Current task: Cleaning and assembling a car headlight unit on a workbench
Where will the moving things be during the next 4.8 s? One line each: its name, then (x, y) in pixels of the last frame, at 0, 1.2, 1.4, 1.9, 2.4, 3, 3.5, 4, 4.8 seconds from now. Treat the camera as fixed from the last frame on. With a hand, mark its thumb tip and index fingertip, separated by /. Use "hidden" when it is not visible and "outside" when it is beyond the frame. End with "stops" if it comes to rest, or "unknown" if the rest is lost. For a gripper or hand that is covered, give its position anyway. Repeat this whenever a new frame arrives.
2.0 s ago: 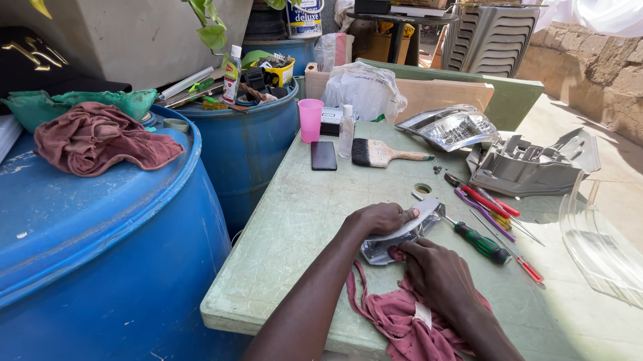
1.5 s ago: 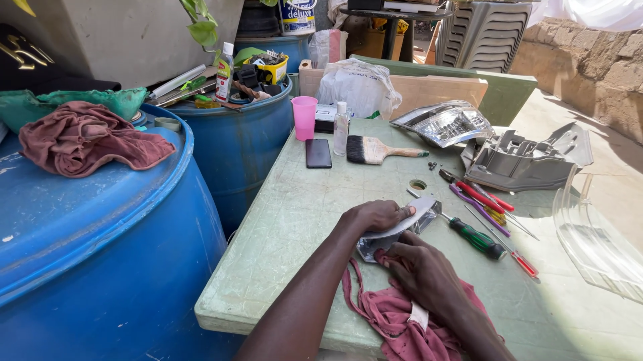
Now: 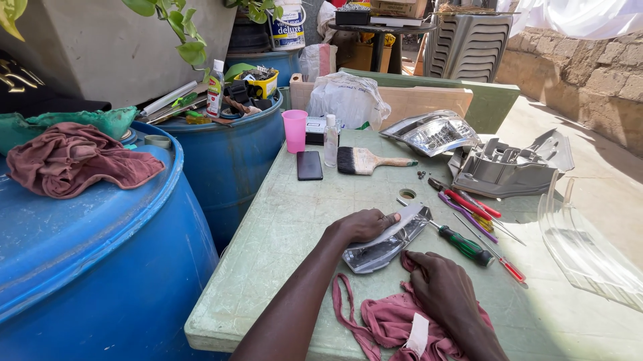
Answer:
long chrome and grey headlight reflector: (388, 241) (390, 246) (391, 245) (403, 245) (400, 247) (400, 246) (401, 245) (398, 245) (395, 247)
maroon rag with white label: (410, 321) (420, 313) (421, 313) (424, 318) (426, 314) (425, 318) (427, 316) (423, 316) (424, 322)
left hand: (401, 216)/(381, 232) (403, 223)/(381, 245) (404, 223)/(379, 244) (400, 250)/(395, 236) (405, 243)/(392, 243) (404, 241)/(393, 242) (400, 236)/(389, 239) (401, 238)/(389, 239) (385, 251)/(378, 241)
right hand: (419, 272)/(405, 253) (435, 252)/(420, 241) (436, 252)/(424, 240) (431, 249)/(424, 239) (434, 245)/(428, 245) (423, 246)/(421, 246) (421, 253)/(413, 246) (432, 254)/(421, 240) (400, 249)/(387, 239)

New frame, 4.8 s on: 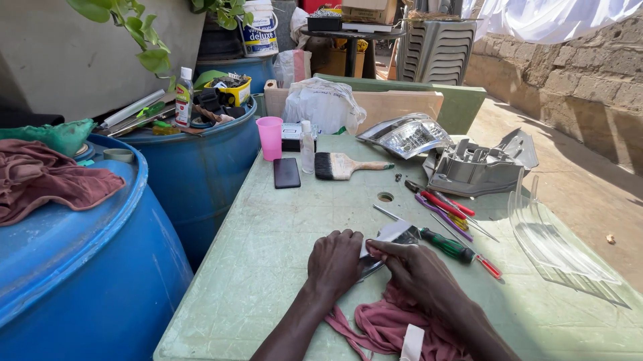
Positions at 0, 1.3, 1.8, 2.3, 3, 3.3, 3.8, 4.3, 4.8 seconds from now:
long chrome and grey headlight reflector: (374, 252) (370, 228) (366, 211) (367, 210) (370, 212) (368, 207) (353, 220) (361, 210) (365, 214)
maroon rag with white label: (404, 327) (392, 303) (403, 297) (385, 312) (386, 312) (384, 311) (373, 263) (381, 292) (382, 311)
left hand: (364, 256)/(357, 247) (357, 220)/(353, 239) (344, 191)/(362, 187) (349, 192)/(368, 192) (356, 195)/(364, 193) (353, 192)/(374, 193) (343, 197)/(328, 187) (339, 191)/(363, 202) (346, 189)/(365, 224)
right hand: (378, 254)/(365, 245) (394, 273)/(389, 250) (421, 232)/(407, 225) (378, 262)/(371, 230) (372, 253)/(377, 226) (370, 269)/(373, 230) (367, 273)/(367, 244) (357, 258)/(350, 233) (368, 243)/(356, 216)

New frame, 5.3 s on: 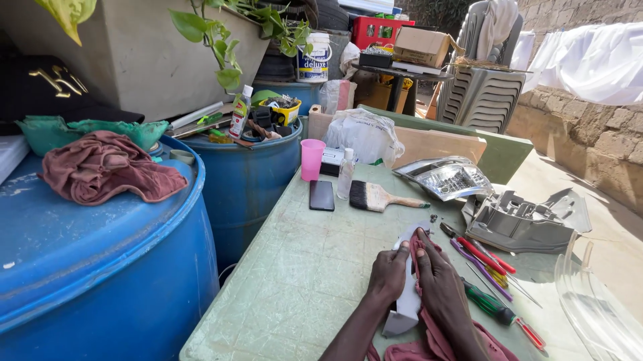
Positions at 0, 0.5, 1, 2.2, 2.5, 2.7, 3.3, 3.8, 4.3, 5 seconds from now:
long chrome and grey headlight reflector: (409, 278) (401, 273) (401, 275) (395, 270) (390, 270) (392, 268) (394, 264) (385, 245) (380, 238) (433, 258)
maroon rag with white label: (430, 341) (422, 328) (426, 335) (426, 343) outside outside outside outside (403, 358) (419, 345)
left hand: (407, 242)/(398, 269) (385, 229)/(415, 264) (386, 232)/(399, 268) (390, 235)/(401, 246) (380, 235)/(373, 259) (387, 240)/(392, 258) (388, 239)/(392, 253) (370, 225)/(393, 239) (363, 223)/(390, 236) (419, 242)/(446, 254)
right hand: (422, 251)/(420, 229) (404, 274)/(389, 250) (411, 286)/(398, 261) (416, 294)/(399, 278) (406, 321)/(388, 295) (398, 330)/(384, 287) (411, 353)/(378, 318) (409, 331)/(396, 287) (405, 323)/(393, 281) (430, 303)/(420, 278)

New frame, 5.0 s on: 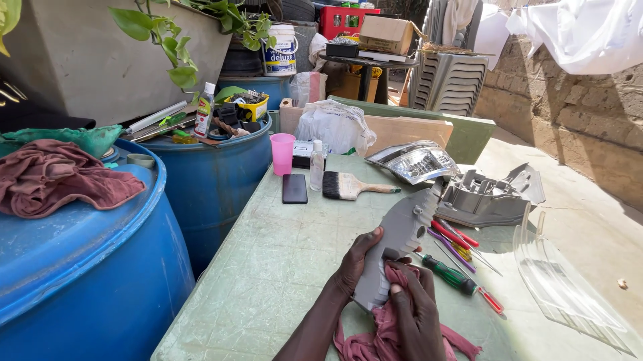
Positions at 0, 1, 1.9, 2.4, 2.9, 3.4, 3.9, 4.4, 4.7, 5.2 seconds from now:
long chrome and grey headlight reflector: (397, 243) (377, 240) (381, 263) (380, 270) (377, 271) (376, 274) (376, 266) (381, 266) stops
maroon rag with white label: (387, 326) (374, 330) (409, 313) (403, 317) (396, 326) (397, 333) (401, 327) (415, 317) (411, 319) (411, 324)
left hand: (382, 228)/(410, 237) (365, 220)/(388, 235) (383, 236)/(389, 232) (392, 242)/(392, 232) (386, 236)/(397, 233) (385, 239)/(396, 231) (387, 240)/(378, 221) (396, 249)/(384, 226) (398, 251)/(386, 224) (400, 255)/(385, 230)
right hand: (396, 285)/(386, 262) (376, 284)/(383, 249) (417, 246)/(415, 223) (412, 247)/(412, 228) (394, 271)/(391, 235) (391, 268)/(389, 231) (406, 270)/(395, 238) (426, 239)/(444, 225) (420, 233)/(419, 228) (421, 236)/(420, 229)

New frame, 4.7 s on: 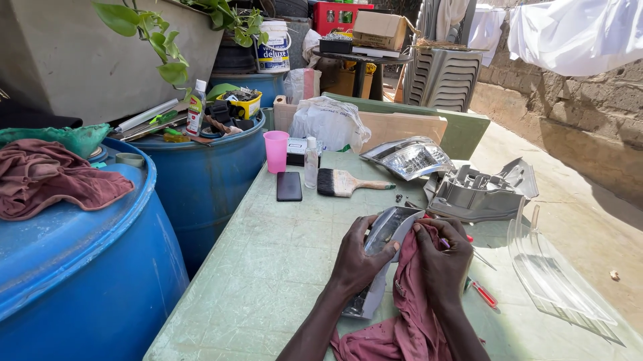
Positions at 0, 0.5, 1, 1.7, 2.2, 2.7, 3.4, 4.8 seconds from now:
maroon rag with white label: (410, 311) (410, 316) (410, 316) (410, 317) (410, 320) (407, 318) (428, 310) (417, 307)
right hand: (419, 226)/(418, 220) (419, 228)/(419, 222) (417, 216)/(421, 215) (407, 216)/(409, 219) (407, 215)/(409, 215) (403, 212)/(403, 215) (460, 215)/(458, 214) (425, 218)/(424, 223)

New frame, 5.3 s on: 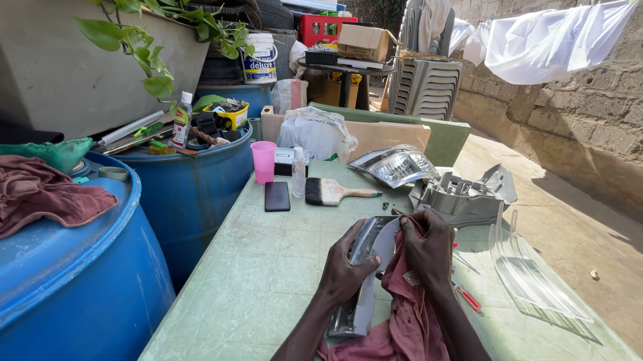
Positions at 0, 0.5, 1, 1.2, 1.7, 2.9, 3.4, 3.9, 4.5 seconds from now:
long chrome and grey headlight reflector: (366, 273) (365, 274) (365, 271) (363, 270) (364, 267) (365, 265) (368, 272) (328, 259) (323, 233)
maroon rag with white label: (408, 313) (405, 315) (402, 324) (397, 323) (395, 324) (392, 324) (391, 327) (389, 330) (389, 337)
left hand: (378, 257)/(368, 219) (378, 255)/(367, 219) (377, 254)/(374, 219) (377, 253)/(365, 215) (377, 253)/(366, 214) (384, 250)/(364, 207) (368, 260)/(377, 219) (287, 216)/(311, 214) (305, 215)/(290, 205)
right hand: (404, 218)/(407, 226) (398, 220)/(400, 227) (397, 231)/(395, 232) (388, 237)/(391, 239) (389, 231)/(388, 235) (390, 230)/(389, 232) (395, 245)/(395, 244) (401, 250)/(400, 250) (378, 260)/(377, 262)

